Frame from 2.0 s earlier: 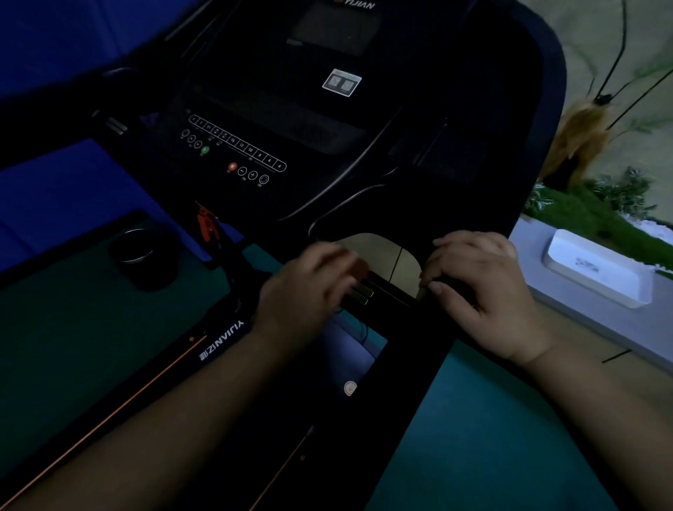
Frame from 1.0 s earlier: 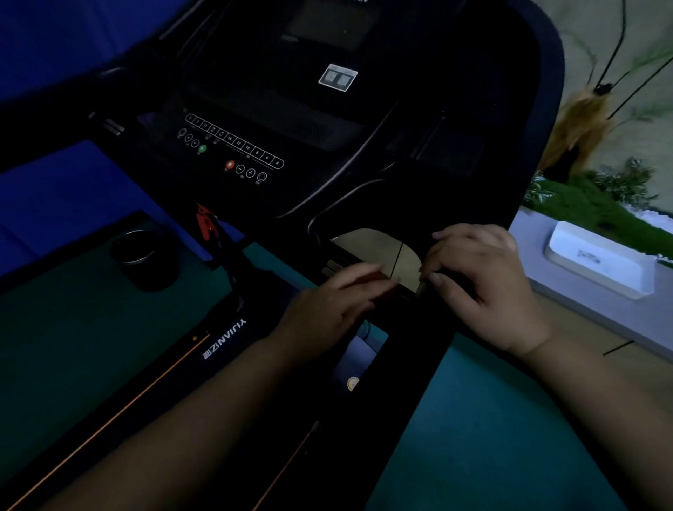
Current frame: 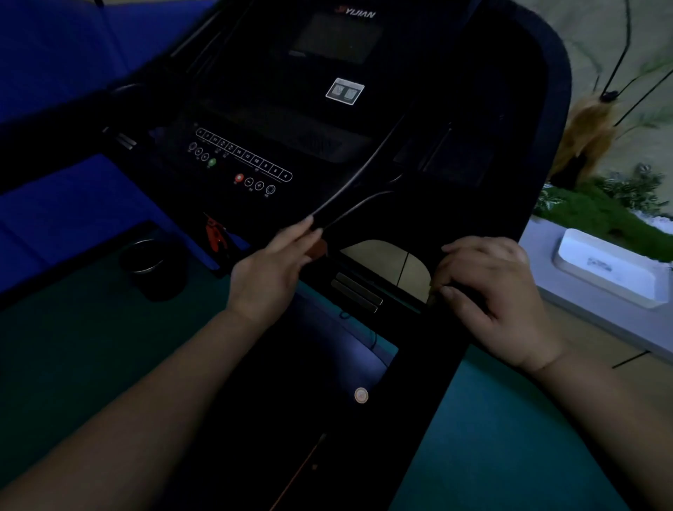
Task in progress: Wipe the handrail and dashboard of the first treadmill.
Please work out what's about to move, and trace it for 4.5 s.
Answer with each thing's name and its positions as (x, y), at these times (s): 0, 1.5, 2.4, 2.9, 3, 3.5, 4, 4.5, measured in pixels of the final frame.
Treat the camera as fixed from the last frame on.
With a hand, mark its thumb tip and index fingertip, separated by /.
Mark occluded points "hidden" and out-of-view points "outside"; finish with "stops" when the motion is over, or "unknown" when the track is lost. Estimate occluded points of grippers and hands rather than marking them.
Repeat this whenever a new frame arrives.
reddish-brown folded cloth: (317, 249) (423, 206) (377, 277) (359, 266) (399, 293) (381, 282) (364, 272) (348, 262)
left hand: (305, 256)/(319, 228) (408, 217)/(427, 191) (364, 269)/(377, 266) (342, 258)/(353, 255) (385, 296)/(397, 284) (406, 313)/(415, 291) (409, 319)/(413, 290) (338, 267)/(345, 250)

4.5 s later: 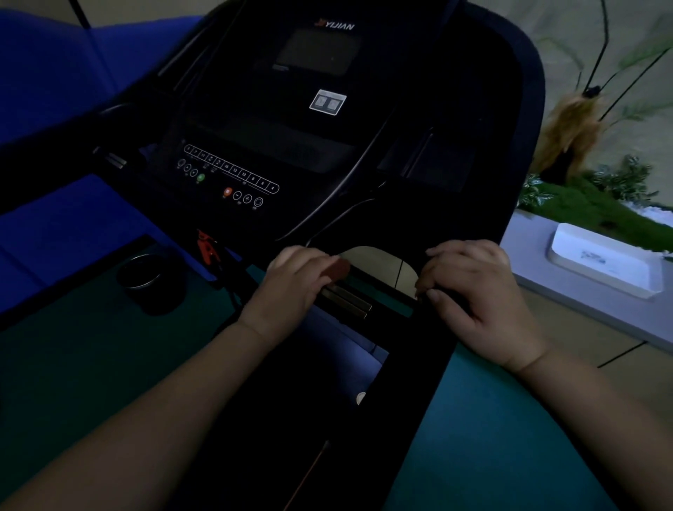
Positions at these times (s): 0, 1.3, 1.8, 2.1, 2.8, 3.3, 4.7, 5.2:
reddish-brown folded cloth: (336, 270) outside hidden hidden hidden hidden hidden hidden
left hand: (327, 275)/(333, 258) outside unknown
right hand: (431, 284)/(421, 294) outside unknown

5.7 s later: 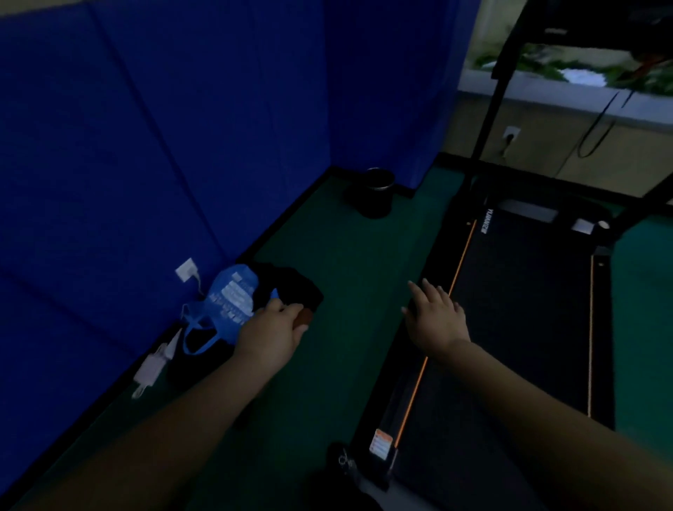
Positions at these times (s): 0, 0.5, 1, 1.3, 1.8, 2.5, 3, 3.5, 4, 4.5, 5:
reddish-brown folded cloth: (304, 317) (332, 203) (360, 132) (400, 103) (450, 68) (515, 26) (517, 28) (523, 25) (527, 16) stops
left hand: (306, 322)/(302, 300) (334, 202)/(332, 190) (360, 132)/(364, 123) (400, 102)/(404, 95) (450, 65)/(456, 59) (509, 26)/(525, 23) (510, 33)/(523, 31) (511, 29)/(527, 19) (516, 21)/(531, 12) stops
right hand: (404, 305)/(413, 278) (417, 209)/(430, 194) (422, 146)/(439, 137) (455, 113)/(474, 103) (487, 63)/(512, 50) (501, 48)/(523, 43) (500, 44)/(519, 41) (504, 34)/(521, 33) (508, 28)/(523, 29) stops

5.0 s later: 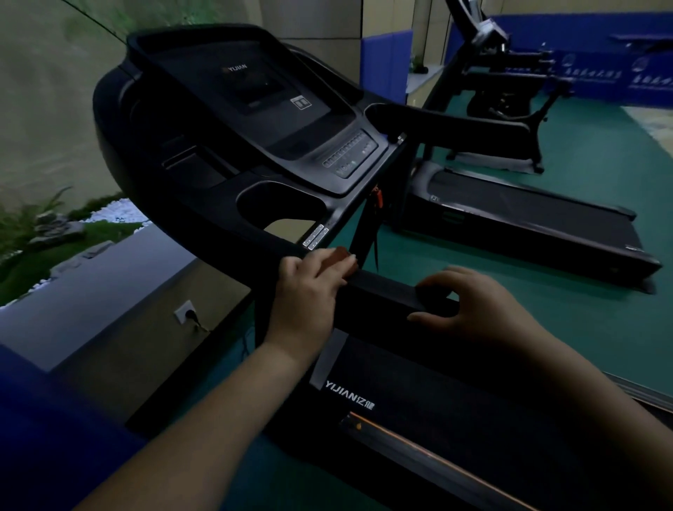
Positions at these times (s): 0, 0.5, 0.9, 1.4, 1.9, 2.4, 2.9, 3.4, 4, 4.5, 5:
reddish-brown folded cloth: (342, 260) (363, 271) (382, 279) (445, 297) (488, 311) (485, 308) (610, 352) (626, 426) (569, 374) (553, 336) (634, 366)
left hand: (332, 278)/(347, 258) (347, 289)/(367, 268) (362, 298)/(384, 274) (429, 312)/(447, 290) (464, 326)/(489, 301) (467, 325)/(486, 296) (627, 373)/(583, 333) (573, 360)/(547, 332) (503, 352)/(497, 316) (494, 346)/(495, 313) (415, 319)/(410, 296)
right hand: (409, 319)/(413, 293) (410, 319)/(413, 293) (415, 321)/(416, 289) (499, 348)/(482, 312) (553, 369)/(524, 323) (551, 389)/(538, 335) (635, 354)/(599, 327) (654, 366)/(622, 327) (572, 357)/(583, 326) (563, 333)/(563, 303) (487, 313)/(478, 292)

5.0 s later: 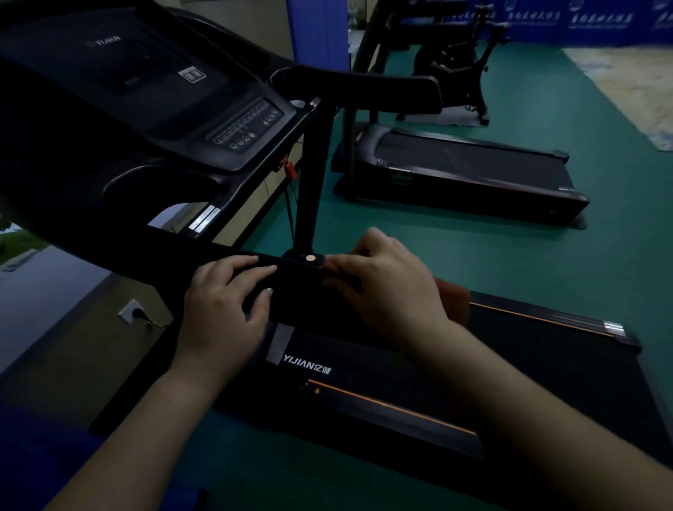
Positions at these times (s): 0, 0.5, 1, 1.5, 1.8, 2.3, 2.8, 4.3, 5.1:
reddish-brown folded cloth: (450, 301) (424, 266) (308, 251) (300, 253) (346, 259) (359, 264) (311, 263) (244, 253) (218, 244)
left hand: (265, 288)/(268, 266) (250, 285)/(257, 262) (262, 276)/(263, 263) (292, 265)/(265, 247) (297, 265)/(264, 241) (295, 266)/(264, 245) (298, 265)/(267, 244) (259, 245)/(195, 232) (235, 245)/(187, 236)
right hand: (326, 273)/(325, 253) (310, 270)/(301, 250) (309, 257)/(300, 255) (299, 252)/(279, 255) (346, 256)/(318, 252) (359, 257)/(335, 252) (311, 257)/(290, 247) (245, 246)/(224, 238) (219, 240)/(197, 233)

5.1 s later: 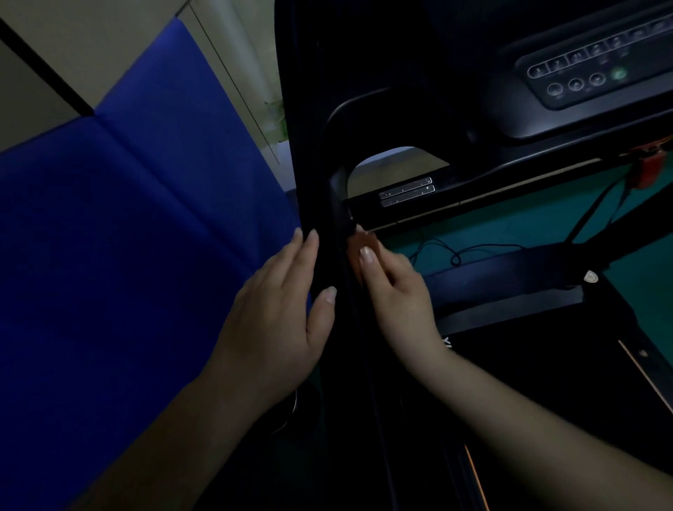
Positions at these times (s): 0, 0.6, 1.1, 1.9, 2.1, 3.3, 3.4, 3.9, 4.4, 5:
reddish-brown folded cloth: (360, 251) (344, 227) (340, 216) (363, 242) (356, 253) (317, 218) (248, 205) (269, 303) (304, 290) (303, 219)
left hand: (331, 291)/(318, 229) (331, 283)/(317, 222) (331, 285)/(318, 222) (329, 284)/(317, 221) (330, 284)/(318, 221) (271, 229)/(314, 203) (181, 179)/(250, 184) (267, 304)/(248, 269) (307, 300)/(295, 271) (300, 230)/(302, 215)
right hand: (360, 249)/(352, 222) (348, 226)/(341, 203) (343, 211)/(338, 210) (362, 242)/(347, 245) (358, 255)/(346, 248) (296, 187)/(307, 147) (230, 157)/(259, 146) (312, 271)/(292, 240) (320, 252)/(305, 223) (314, 239)/(302, 212)

